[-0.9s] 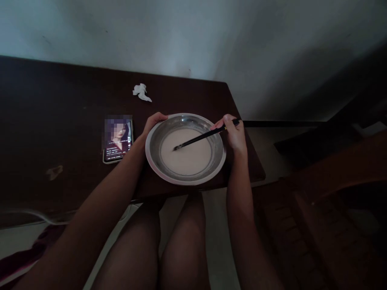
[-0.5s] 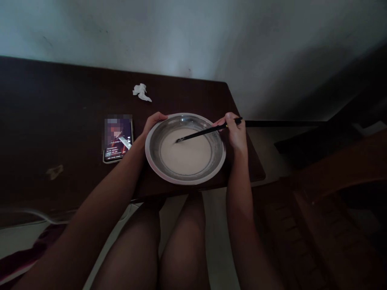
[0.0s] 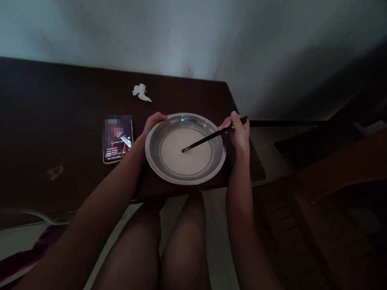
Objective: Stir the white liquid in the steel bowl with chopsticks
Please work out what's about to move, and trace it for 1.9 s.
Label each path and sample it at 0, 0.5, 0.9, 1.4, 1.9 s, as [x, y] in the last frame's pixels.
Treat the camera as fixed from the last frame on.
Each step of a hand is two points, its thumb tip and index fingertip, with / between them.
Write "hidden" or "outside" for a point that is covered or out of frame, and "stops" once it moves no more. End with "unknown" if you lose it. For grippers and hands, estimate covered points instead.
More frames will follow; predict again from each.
pair of black chopsticks: [215, 135] [206, 135] [208, 132] [215, 132] [209, 136]
right hand: [232, 109]/[224, 127] [224, 114]/[220, 129] [225, 113]/[219, 128] [235, 109]/[224, 127] [227, 112]/[221, 128]

